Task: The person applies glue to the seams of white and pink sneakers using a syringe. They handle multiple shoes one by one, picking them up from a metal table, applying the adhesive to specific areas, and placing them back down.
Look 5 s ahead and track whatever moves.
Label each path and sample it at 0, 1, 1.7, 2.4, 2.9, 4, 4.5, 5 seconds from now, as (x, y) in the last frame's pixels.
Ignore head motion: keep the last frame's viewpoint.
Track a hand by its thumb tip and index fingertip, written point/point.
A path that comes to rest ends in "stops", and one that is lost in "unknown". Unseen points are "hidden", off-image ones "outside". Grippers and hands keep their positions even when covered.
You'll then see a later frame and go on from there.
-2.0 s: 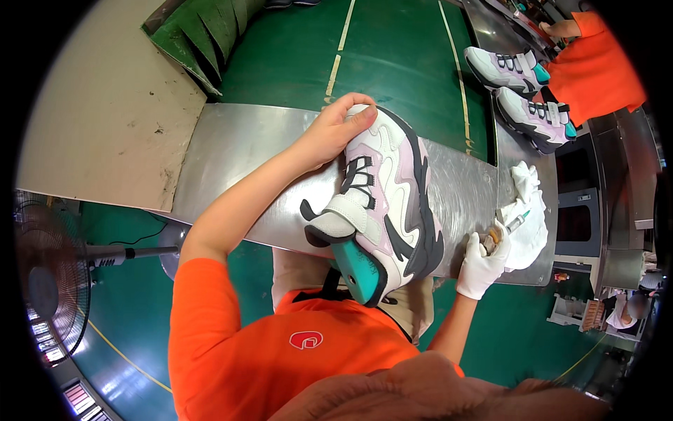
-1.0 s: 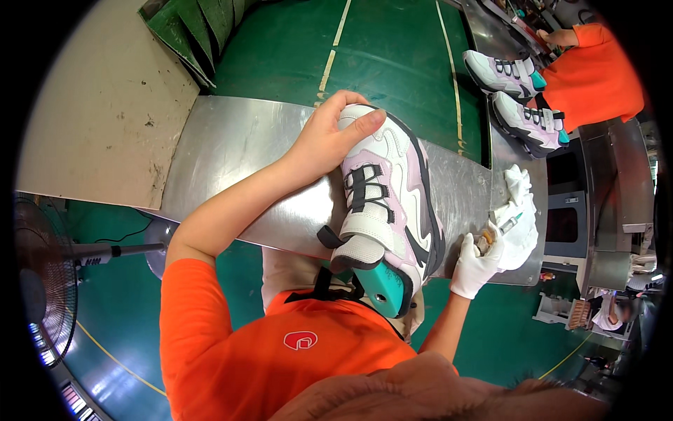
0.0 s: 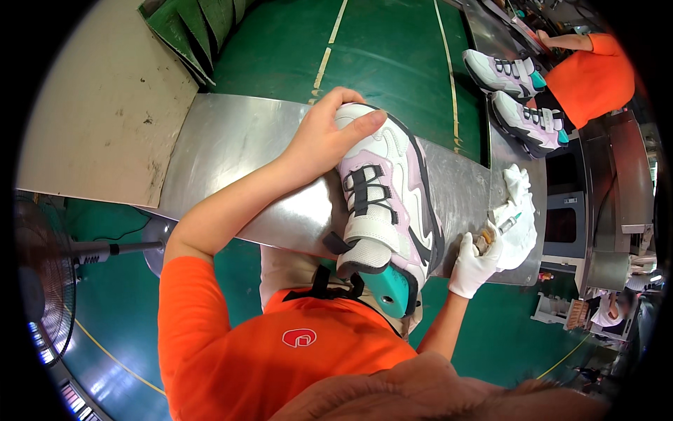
white and pink sneaker: (383, 205) (418, 202) (417, 17) (419, 5) stops
white and pink sneaker: hidden hidden (486, 41) (486, 41) (486, 41) (335, 180) (435, 221) (367, 243)
glue syringe with green tip: (500, 228) (501, 234) (493, 236) (484, 243) (469, 249) (475, 252) (501, 265) (485, 277)
left hand: (380, 118)/(365, 110) (359, 118)/(356, 106) outside (398, 15)/(395, 24) (463, 28)/(460, 39) (287, 235)/(300, 222) (423, 194)/(475, 161) (327, 274)/(336, 276)
right hand: (469, 235)/(489, 224) (467, 237)/(490, 228) (462, 240)/(487, 234) (446, 245)/(473, 242) (437, 261)/(461, 243) (460, 253)/(476, 241) (486, 272)/(501, 257) (515, 329)/(494, 285)

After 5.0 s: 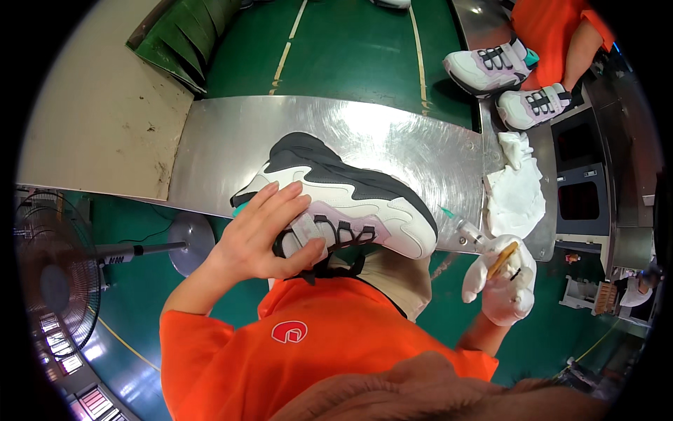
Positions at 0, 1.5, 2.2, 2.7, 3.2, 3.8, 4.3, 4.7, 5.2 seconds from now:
white and pink sneaker: (342, 205) (352, 218) (349, 216) (360, 203) (378, 173) (399, 171) (355, 173) (376, 193) (315, 143)
glue syringe with green tip: (475, 236) (463, 248) (462, 260) (443, 253) (423, 233) (413, 233) (435, 233) (475, 168) (375, 94)
left hand: (309, 239)/(314, 239) (305, 255)/(318, 251) (306, 251)/(322, 250) (313, 235)/(334, 208) (315, 185)/(348, 141) (367, 188)/(378, 121) (427, 201)/(427, 183) (384, 116)/(394, 67) (273, 57)/(286, 47)
right hand: (515, 295)/(489, 246) (505, 305)/(475, 262) (490, 325)/(468, 276) (410, 330)/(437, 278) (395, 298)/(413, 261) (386, 296)/(408, 258) (429, 298)/(433, 252) (496, 294)/(481, 196) (435, 169)/(393, 110)

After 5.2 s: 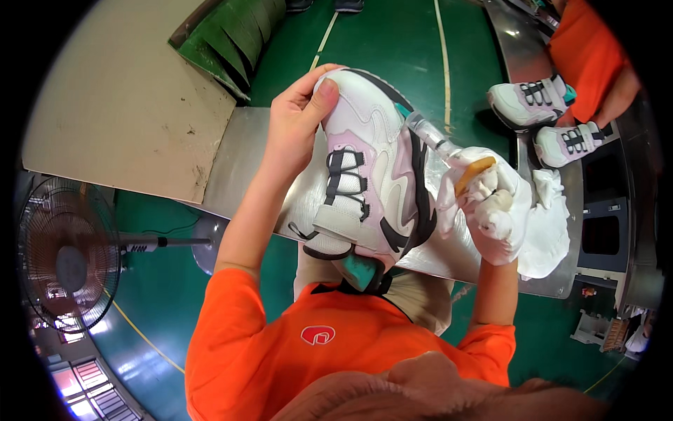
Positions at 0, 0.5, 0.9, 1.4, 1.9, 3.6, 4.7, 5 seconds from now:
white and pink sneaker: (368, 174) (362, 172) (363, 172) (363, 177) (412, 85) (474, 33) hidden hidden
white and pink sneaker: (529, 102) (529, 102) (529, 102) (529, 102) (529, 102) (402, 237) (389, 229) (388, 231)
glue syringe with green tip: (434, 138) (429, 152) (439, 176) (444, 199) (530, 233) (522, 263) (456, 229) (455, 229)
left hand: (332, 81)/(343, 70) (317, 83)/(336, 86) (316, 84)/(334, 88) (315, 85)/(330, 85) (408, 4)/(401, 9) (356, 260)/(378, 252) (373, 269)/(384, 265) (373, 272)/(383, 266)
right hand: (483, 222)/(447, 153) (477, 218)/(446, 169) (485, 236)/(461, 195) (489, 263)/(464, 215) (491, 255)/(519, 241) (504, 277)/(516, 258) (509, 277)/(472, 240) (506, 272)/(472, 238)

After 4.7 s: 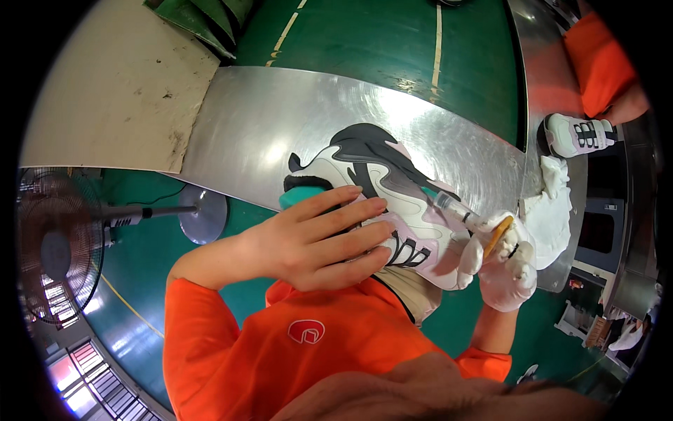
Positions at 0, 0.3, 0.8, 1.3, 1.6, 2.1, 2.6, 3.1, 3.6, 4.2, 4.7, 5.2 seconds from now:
white and pink sneaker: (384, 205) (382, 207) (388, 209) (393, 212) (397, 215) (391, 219) (394, 220) (403, 220) (440, 212) (439, 197) (409, 185) (468, 248)
glue syringe with green tip: (461, 213) (461, 214) (478, 231) (494, 253) (497, 263) (497, 272) (493, 286) (494, 296) (474, 274) (450, 264) (450, 261) (549, 269)
left hand: (364, 252)/(378, 249) (364, 255)/(375, 250) (360, 249)/(375, 248) (359, 245)/(373, 241) (355, 243)/(372, 239) (363, 268)/(383, 259) (366, 273)/(381, 263) (366, 266)/(394, 262) (394, 229)/(427, 198) (406, 225)/(436, 163) (471, 233)/(469, 208) (514, 216)/(540, 154)
right hand: (517, 275)/(478, 226) (515, 271)/(478, 225) (528, 288)/(494, 241) (537, 308)/(506, 261) (531, 315)/(506, 271) (520, 320)/(501, 279) (508, 336)/(491, 335) (488, 350)/(488, 301) (428, 324)/(464, 296) (406, 308)/(437, 284) (407, 302)/(432, 281) (505, 366)/(541, 308)

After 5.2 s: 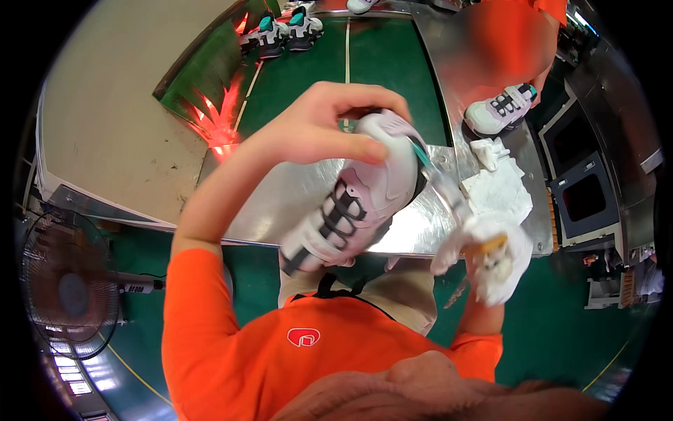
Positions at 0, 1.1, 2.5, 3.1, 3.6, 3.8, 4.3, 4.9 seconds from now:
white and pink sneaker: (357, 195) (360, 181) (438, 265) (361, 181) (318, 71) (347, 47) (401, 40) (407, 38)
glue syringe with green tip: (447, 192) (467, 103) (560, 140) (462, 162) (400, 142) (436, 130) (499, 239) (504, 241)
left hand: (382, 164)/(401, 124) (360, 138)/(360, 105) (507, 236)/(497, 183) (338, 115)/(338, 101) (260, 61)/(269, 67) (302, 59)/(311, 62) (379, 45)/(391, 50) (396, 45)/(403, 50)
right hand: (468, 301)/(461, 226) (507, 177)/(491, 120) (515, 165)/(551, 139) (435, 194)/(450, 169) (394, 172)/(398, 149) (416, 159)/(427, 139) (450, 256)/(477, 247) (450, 249)/(475, 242)

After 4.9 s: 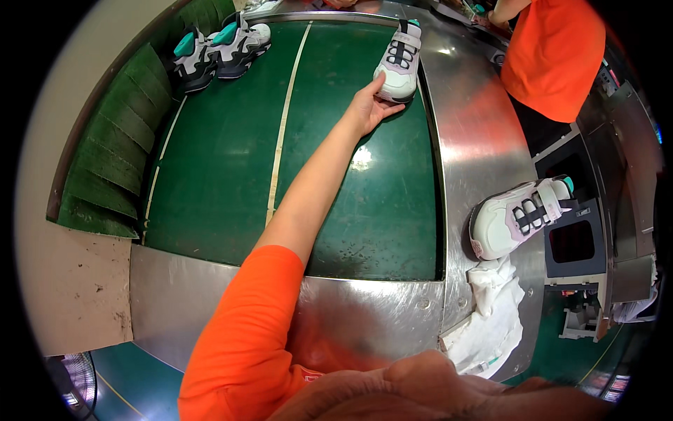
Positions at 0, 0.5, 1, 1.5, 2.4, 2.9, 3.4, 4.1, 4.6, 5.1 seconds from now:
white and pink sneaker: (519, 218) (519, 218) (519, 218) (505, 205) (264, 385) (268, 378) (267, 378) (270, 387) stops
glue syringe with green tip: (478, 367) (477, 369) (464, 366) (452, 354) (434, 397) outside outside outside outside outside
left hand: (383, 74)/(392, 78) (397, 93)/(368, 81) (524, 187)/(551, 203) (524, 175)/(535, 175) (230, 411)/outside (241, 415)/outside (238, 413)/outside outside stops
right hand: (416, 368)/(446, 363) (417, 366)/(446, 360) (416, 360)/(447, 355) (407, 364)/(438, 357) (426, 416)/(435, 387) outside outside outside outside outside

